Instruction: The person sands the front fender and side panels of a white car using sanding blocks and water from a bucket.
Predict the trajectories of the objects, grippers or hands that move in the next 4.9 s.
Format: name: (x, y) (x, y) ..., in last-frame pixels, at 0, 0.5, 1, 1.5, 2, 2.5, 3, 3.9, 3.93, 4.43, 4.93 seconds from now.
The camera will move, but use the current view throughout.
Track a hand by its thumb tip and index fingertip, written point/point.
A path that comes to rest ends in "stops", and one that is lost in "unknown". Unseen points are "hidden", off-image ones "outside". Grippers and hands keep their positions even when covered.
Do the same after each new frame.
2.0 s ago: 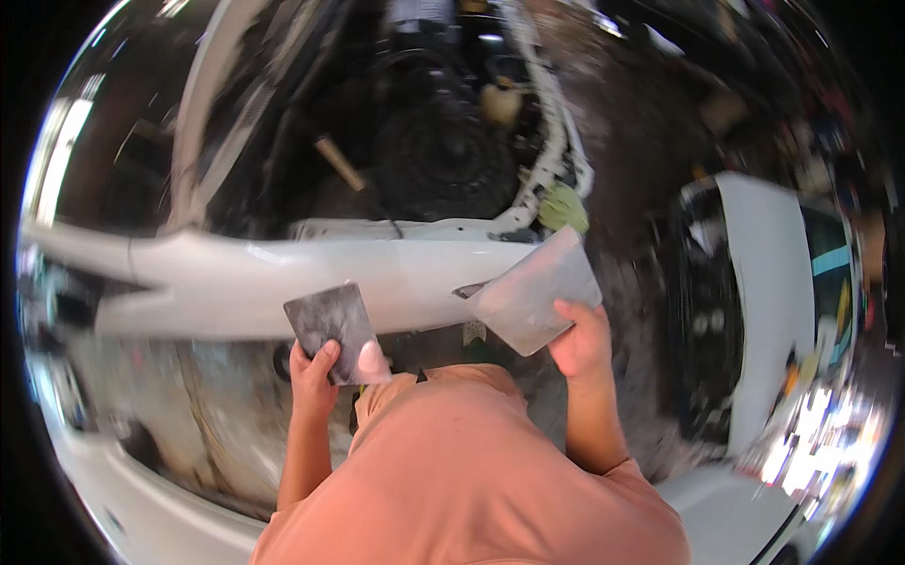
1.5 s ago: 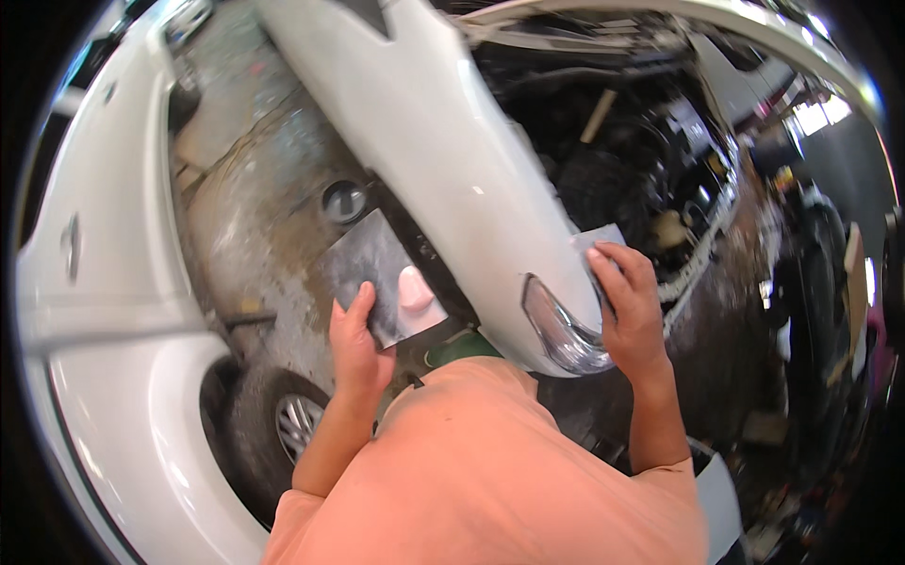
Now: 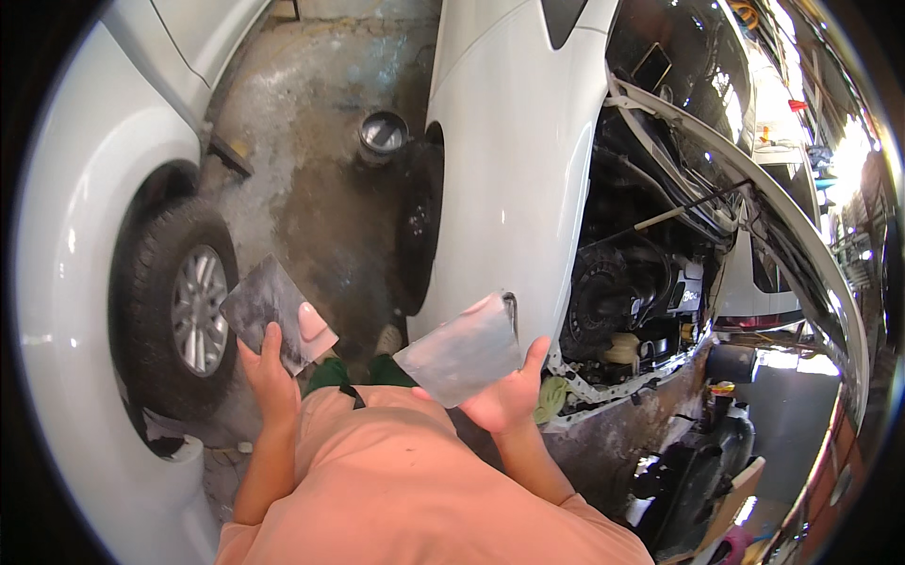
dark metal plate with pink putty blob: (277, 315) (324, 354) (322, 377) (319, 379) (321, 375) (324, 372) (329, 369) stops
light gray metal putty spreader: (464, 350) (531, 268) (509, 258) (514, 263) (518, 266) (521, 272) (528, 280) (510, 269) (508, 269) (507, 266) (530, 277)
left hand: (269, 324)/(251, 303) (316, 359)/(307, 358) (312, 383)/(308, 386) (307, 385)/(304, 387) (310, 380)/(306, 380) (315, 378)/(309, 378) (321, 376)/(317, 371) (320, 374)/(316, 370) (320, 375)/(315, 371) (319, 376)/(314, 372) (322, 371)/(318, 366)
right hand: (541, 339)/(477, 310) (541, 307)/(521, 288) (522, 291)/(504, 284) (524, 297)/(509, 288) (531, 304)/(513, 291) (530, 311)/(513, 295) (534, 317)/(514, 300) (519, 306)/(500, 282) (517, 305)/(498, 282) (517, 300)/(501, 282) (541, 320)/(521, 297)

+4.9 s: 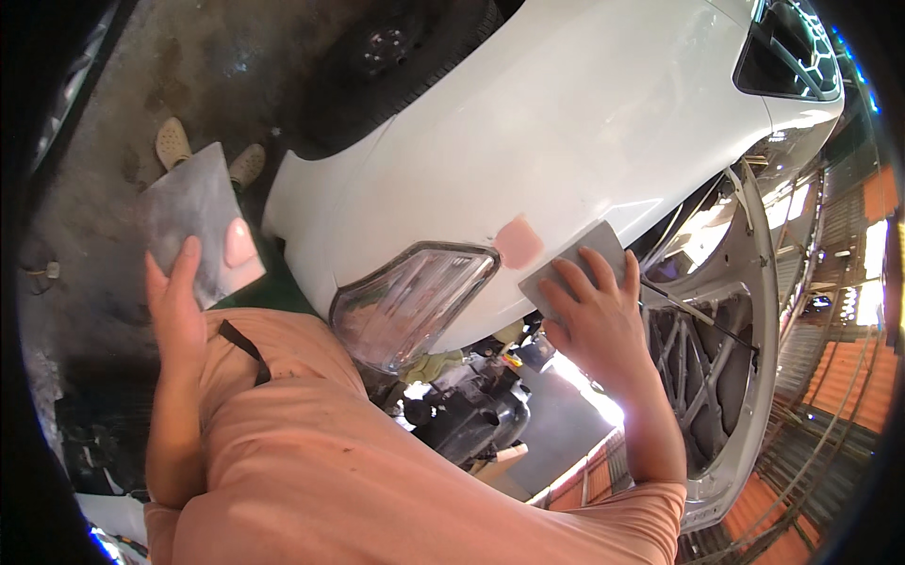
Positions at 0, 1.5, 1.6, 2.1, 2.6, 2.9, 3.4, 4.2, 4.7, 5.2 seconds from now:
dark metal plate with pink putty blob: (202, 226) hidden hidden (805, 126) (803, 160) (792, 154) outside outside stops
light gray metal putty spreader: (575, 271) hidden (803, 74) (777, 213) (807, 176) (696, 59) (433, 205) (449, 242) (426, 236) (428, 244)

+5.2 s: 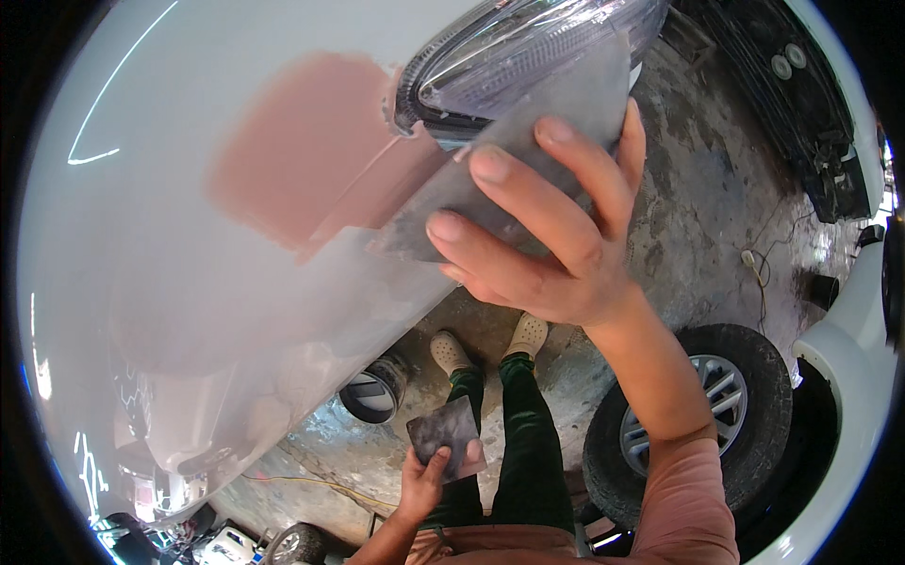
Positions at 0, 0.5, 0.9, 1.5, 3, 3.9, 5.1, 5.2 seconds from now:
dark metal plate with pink putty blob: (445, 439) (447, 440) (449, 442) (445, 437) (295, 505) outside outside outside
light gray metal putty spreader: (520, 162) (522, 173) (402, 120) (532, 182) (483, 242) hidden outside outside
left hand: (445, 451)/(439, 437) (444, 451)/(439, 438) (448, 451)/(443, 438) (443, 449)/(439, 437) (285, 523)/(269, 485) outside outside outside
right hand: (458, 256)/(448, 230) (469, 275)/(450, 245) (401, 291)/(322, 189) (487, 246)/(463, 236) (452, 265)/(483, 209) unknown

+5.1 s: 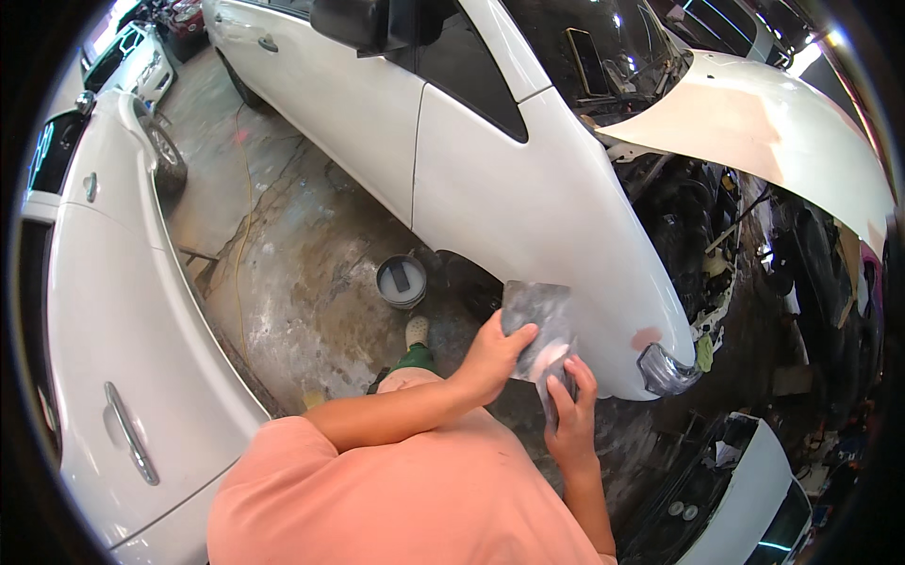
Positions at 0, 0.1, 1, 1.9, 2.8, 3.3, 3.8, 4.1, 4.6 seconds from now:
dark metal plate with pink putty blob: (537, 331) (515, 329) (286, 157) (346, 187) (367, 269) (351, 232) stops
light gray metal putty spreader: (556, 387) (569, 371) (344, 227) (420, 260) (397, 244) (365, 206) stops
left hand: (536, 322)/(534, 309) (514, 318)/(514, 305) (281, 169)/(281, 154) (340, 183)/(346, 175) (359, 267)/(382, 258) (345, 234)/(353, 225) stops
right hand: (551, 402)/(554, 381) (556, 394)/(553, 369) (339, 259)/(327, 234) (468, 272)/(439, 238) (403, 251)/(406, 241) (427, 143)/(434, 119) (419, 192)/(431, 180) (425, 207)/(435, 196) (423, 260)/(427, 242)

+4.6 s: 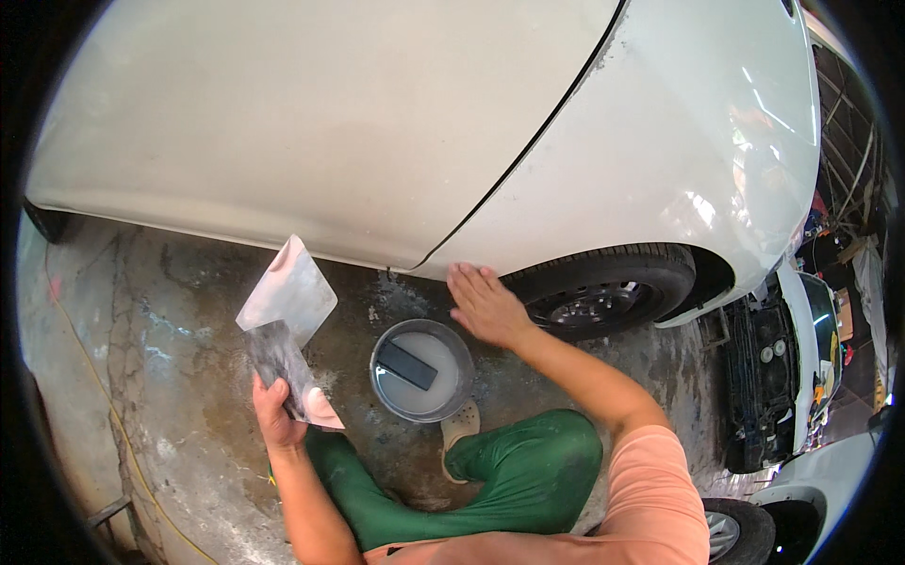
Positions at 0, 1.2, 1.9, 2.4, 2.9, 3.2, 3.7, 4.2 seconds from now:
dark metal plate with pink putty blob: (290, 374) (347, 394) (335, 349) (335, 351) (343, 354) (347, 358) (370, 355) (380, 347)
light gray metal putty spreader: (287, 294) (583, 338) (534, 254) (528, 218) (536, 198) (563, 203) (586, 171) (577, 279)
left hand: (278, 382)/(275, 348) (338, 408)/(363, 341) (320, 353)/(329, 319) (322, 352)/(329, 323) (327, 356)/(334, 326) (331, 360)/(339, 331) (358, 359)/(367, 337) (370, 369)/(358, 338)
right hand: (460, 312)/(455, 275) (662, 340)/(599, 290) (524, 300)/(496, 271) (521, 269)/(493, 244) (541, 257)/(509, 231) (563, 262)/(528, 233) (588, 231)/(551, 204) (573, 341)/(541, 291)

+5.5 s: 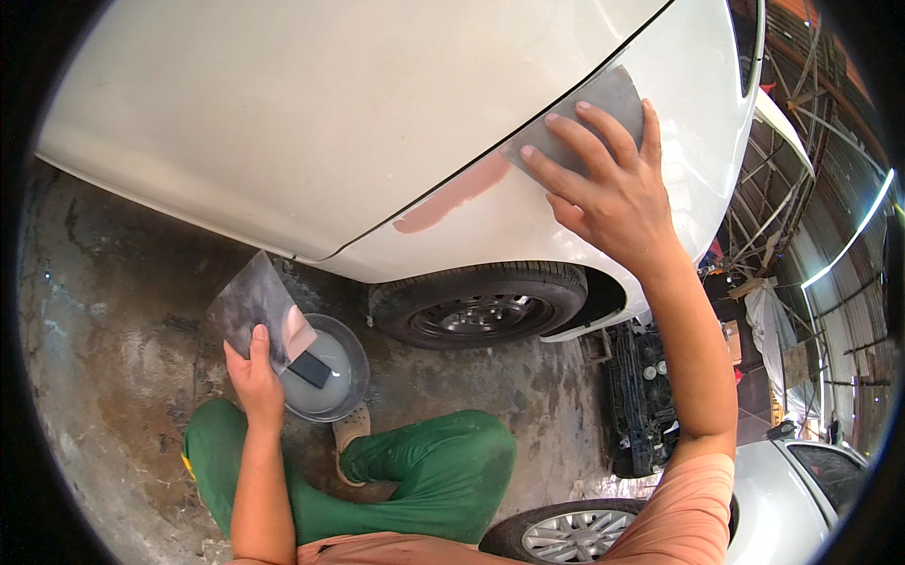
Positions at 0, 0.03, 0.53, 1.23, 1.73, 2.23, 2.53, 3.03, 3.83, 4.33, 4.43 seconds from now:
dark metal plate with pink putty blob: (262, 314) (262, 313) (262, 313) (264, 316) (333, 357) (288, 351) (269, 336) (282, 322) stops
light gray metal putty spreader: (577, 131) (576, 131) (601, 115) (634, 139) (394, 413) (395, 365) (481, 328) (668, 87) (669, 56) (650, 86) (654, 99)
left hand: (255, 331)/(253, 317) (255, 330)/(253, 316) (255, 328)/(253, 315) (256, 331)/(255, 316) (324, 365)/(321, 342) (297, 379)/(283, 350) (267, 366)/(251, 338) (274, 341)/(268, 322) stops
right hand: (566, 193)/(538, 160) (566, 193)/(538, 161) (594, 180)/(568, 147) (620, 202)/(598, 162) (422, 471)/(389, 415) (402, 434)/(371, 388) (481, 392)/(466, 342) (670, 145)/(645, 92) (674, 114)/(647, 67) (648, 144)/(626, 98) (646, 152)/(624, 106)

